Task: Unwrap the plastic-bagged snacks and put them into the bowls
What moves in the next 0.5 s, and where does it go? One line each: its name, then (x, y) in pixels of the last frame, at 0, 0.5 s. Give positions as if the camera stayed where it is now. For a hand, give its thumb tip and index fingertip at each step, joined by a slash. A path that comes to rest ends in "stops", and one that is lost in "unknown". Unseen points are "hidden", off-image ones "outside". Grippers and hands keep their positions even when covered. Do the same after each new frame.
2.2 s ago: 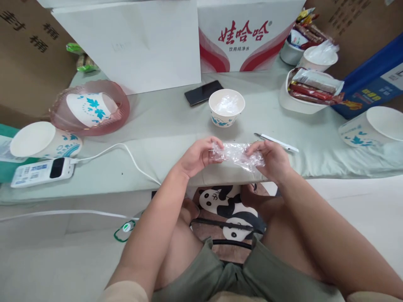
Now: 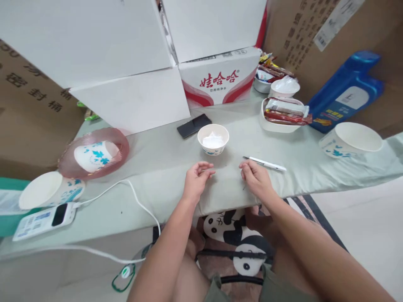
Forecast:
left hand: (214, 165)/(209, 166) (171, 168)/(168, 161)
right hand: (241, 167)/(242, 173) (221, 184)/(224, 183)

